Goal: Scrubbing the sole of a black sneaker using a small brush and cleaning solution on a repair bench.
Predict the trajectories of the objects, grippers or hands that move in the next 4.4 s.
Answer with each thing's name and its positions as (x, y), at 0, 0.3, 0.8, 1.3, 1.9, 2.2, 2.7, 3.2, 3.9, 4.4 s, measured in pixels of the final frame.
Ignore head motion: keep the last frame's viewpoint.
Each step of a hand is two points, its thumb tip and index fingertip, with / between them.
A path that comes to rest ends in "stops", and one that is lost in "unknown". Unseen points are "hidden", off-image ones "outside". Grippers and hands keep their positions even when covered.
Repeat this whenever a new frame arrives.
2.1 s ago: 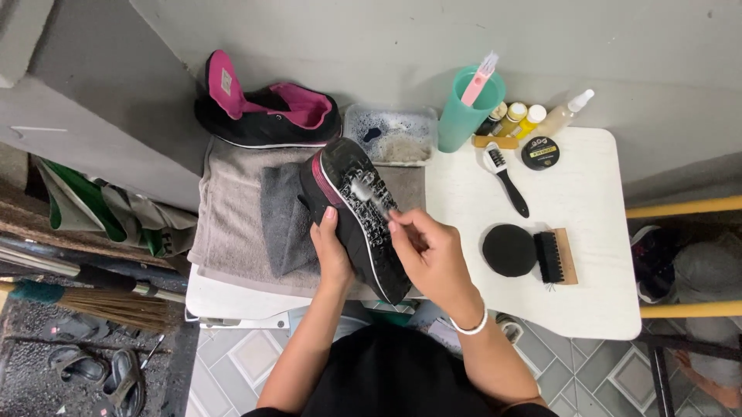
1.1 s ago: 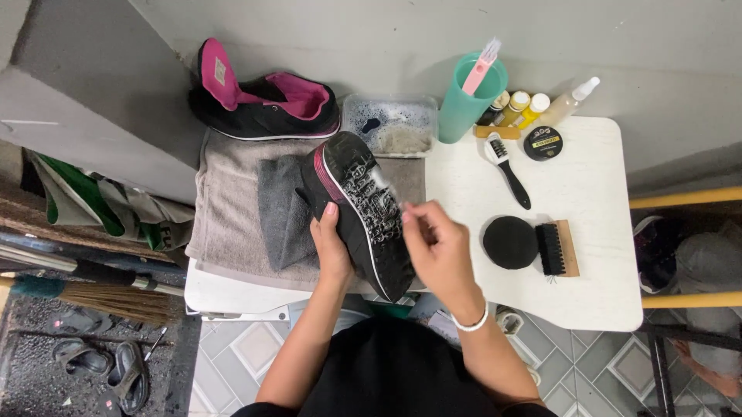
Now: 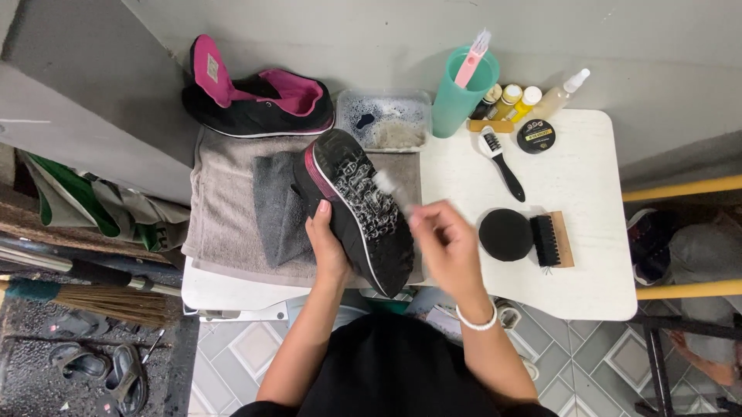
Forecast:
black sneaker with pink heel: (356, 212) (346, 217) (342, 214) (340, 215) (347, 219) (348, 221) (348, 223) (347, 223) (343, 218) (342, 218)
clear white toothbrush: (405, 205) (430, 173) (443, 176) (391, 181) (447, 170) (440, 174) (428, 179) (406, 204) (394, 222) (400, 215)
left hand: (322, 199)/(322, 205) (310, 191)/(323, 196) (304, 191)/(325, 190) (300, 193)/(326, 190) (310, 194)/(335, 190) (311, 195)/(335, 193) (311, 199)/(336, 194) (306, 197)/(331, 191) (308, 199)/(319, 198) (307, 199)/(315, 197)
right hand: (413, 218)/(408, 217) (432, 182)/(430, 170) (443, 192)/(443, 181) (399, 200)/(395, 192) (450, 179)/(447, 171) (445, 186)/(440, 179) (440, 189)/(423, 184) (415, 219)/(408, 205) (404, 234)/(396, 235) (410, 227)/(402, 227)

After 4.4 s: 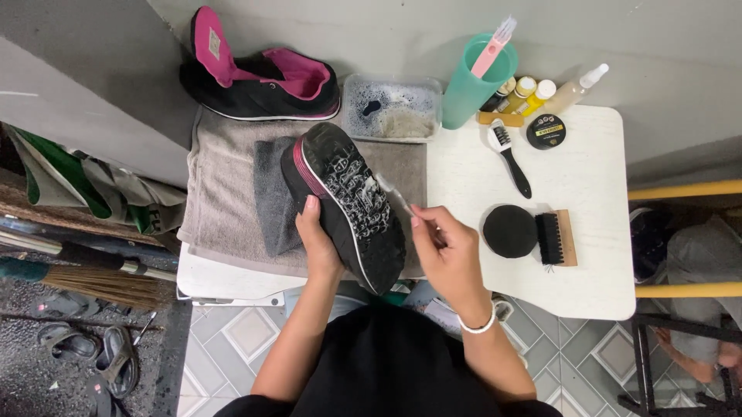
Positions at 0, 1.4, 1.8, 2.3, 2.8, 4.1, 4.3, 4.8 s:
black sneaker with pink heel: (345, 208) (330, 203) (329, 208) (334, 210) (338, 213) (327, 194) (325, 194) (336, 208)
clear white toothbrush: (408, 208) (419, 169) (407, 176) (397, 162) (410, 173) (401, 215) (396, 225) (387, 208)
left hand: (311, 188)/(318, 185) (287, 183)/(306, 185) (281, 188)/(309, 182) (287, 193)/(317, 183) (292, 190)/(321, 180) (290, 201)/(303, 187) (290, 202)/(301, 190) (295, 195)/(317, 191)
right hand: (417, 221)/(409, 221) (427, 179)/(419, 174) (415, 192)/(408, 180) (402, 176)/(396, 165) (416, 193)/(413, 185) (409, 228)/(404, 233) (404, 241)/(398, 247) (394, 220)/(390, 222)

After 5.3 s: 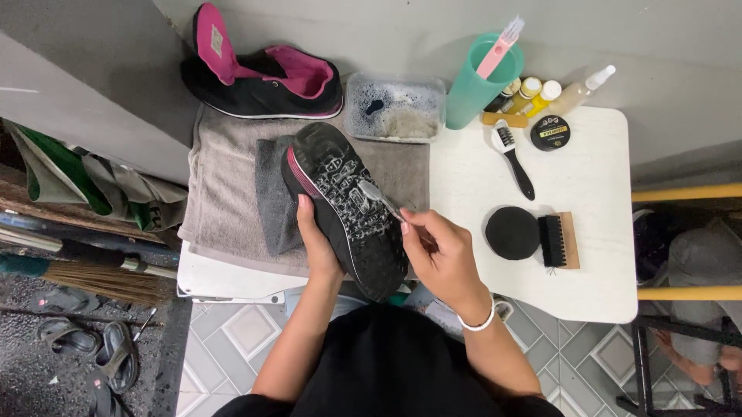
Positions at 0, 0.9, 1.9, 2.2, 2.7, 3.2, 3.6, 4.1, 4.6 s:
clear white toothbrush: (398, 215) (393, 221) (384, 230) (399, 218) (406, 214) (407, 206) (395, 212) (420, 167) (431, 182)
left hand: (299, 182)/(325, 173) (326, 168)/(336, 166) (318, 186)/(322, 187) (312, 194)/(319, 191) (304, 185)/(315, 184) (301, 183)/(318, 185) (301, 183)/(310, 184) (303, 180)/(313, 187) (302, 174)/(311, 182)
right hand: (406, 224)/(400, 224) (399, 231)/(398, 231) (389, 240)/(387, 243) (405, 233)/(399, 234) (414, 226)/(408, 228) (416, 221)/(407, 222) (407, 224)/(400, 221) (426, 184)/(421, 172) (432, 194)/(430, 185)

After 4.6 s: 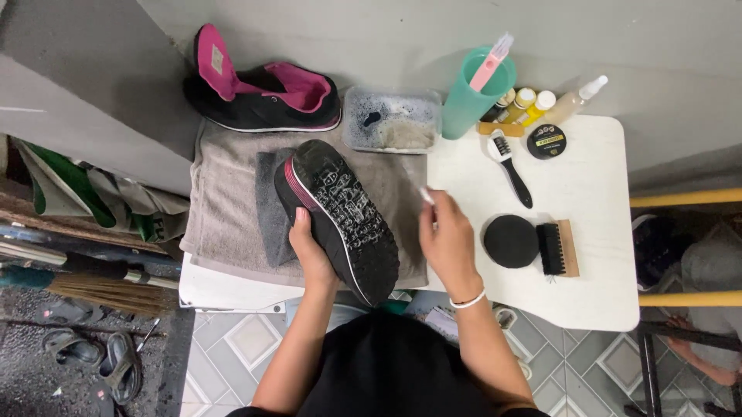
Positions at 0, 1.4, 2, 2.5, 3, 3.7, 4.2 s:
black sneaker with pink heel: (340, 221) (329, 223) (344, 235) (340, 232) (308, 230) stops
clear white toothbrush: (425, 195) (425, 178) (398, 199) (396, 207) (437, 174) (391, 181) (371, 186)
left hand: (297, 190)/(307, 197) (278, 195)/(310, 186) (304, 190)/(334, 191) (290, 195)/(312, 185) (291, 193)/(313, 183) (268, 214)/(288, 205) (265, 218)/(285, 207)
right hand: (426, 206)/(425, 197) (428, 197)/(426, 187) (410, 210)/(400, 199) (403, 217)/(397, 206) (437, 177)/(435, 163) (397, 200)/(393, 186) (382, 225)/(374, 191)

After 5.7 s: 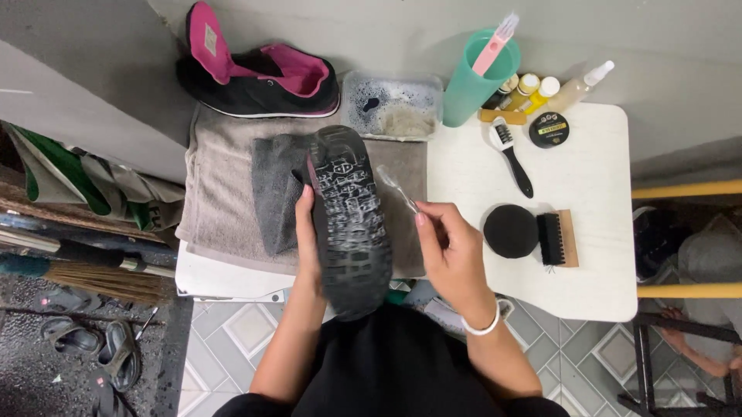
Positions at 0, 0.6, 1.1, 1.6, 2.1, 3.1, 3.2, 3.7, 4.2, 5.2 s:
black sneaker with pink heel: (350, 221) (343, 209) (342, 218) (350, 222) (367, 202) (376, 207) (372, 207) (375, 204) (359, 190) (365, 210)
clear white toothbrush: (410, 203) (408, 218) (440, 168) (438, 177) stops
wooden brush with black bristles: (558, 237) (558, 237) (558, 237) (554, 231) (601, 243) (398, 220) (399, 232) (429, 185) (402, 198) (405, 172)
left hand: (317, 176)/(334, 171) (305, 181)/(299, 179) (303, 183)/(315, 179) (313, 179)/(344, 179) (332, 165)/(358, 164) (376, 158)/(375, 184) (373, 165)/(372, 180) (383, 188)/(376, 184) (360, 162)/(356, 167) (343, 173)/(342, 182)
right hand: (422, 217)/(414, 211) (416, 232)/(412, 229) (440, 174)/(442, 172) (556, 232)/(567, 236) (596, 239)/(632, 227) (382, 222)/(371, 196) (379, 232)/(376, 198) (426, 173)/(430, 133) (386, 195)/(395, 160) (391, 160)/(397, 130)

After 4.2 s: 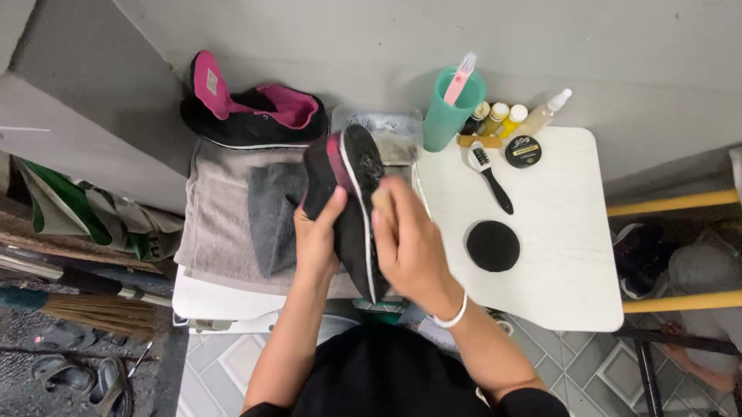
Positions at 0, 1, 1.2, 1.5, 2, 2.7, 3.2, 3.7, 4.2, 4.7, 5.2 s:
black sneaker with pink heel: (348, 208) (355, 228) (345, 226) (363, 237) (360, 225) (340, 204) (348, 206) (352, 214) (367, 227) (364, 229) (358, 221)
wooden brush with black bristles: (384, 211) (385, 187) (378, 223) (392, 177) (401, 192) (382, 223) (390, 228) (385, 223) (412, 185) (401, 189) (380, 217)
left hand: (348, 182)/(345, 188) (333, 194)/(333, 203) (310, 181)/(317, 192) (336, 198)/(341, 205) (342, 191)/(344, 196) (323, 180)/(327, 184) (335, 185)/(337, 189) (344, 193)/(345, 199) (360, 212)/(360, 213) (355, 207)/(356, 206) (347, 204)/(352, 203)
right hand: (371, 209)/(379, 178) (374, 178)/(378, 151) (368, 216)/(372, 188) (382, 166)/(388, 142) (390, 182)/(396, 155) (372, 215)/(373, 192) (380, 221)/(382, 200) (372, 218)/(379, 193) (407, 176)/(412, 154) (394, 180)/(398, 160) (372, 204)/(381, 174)

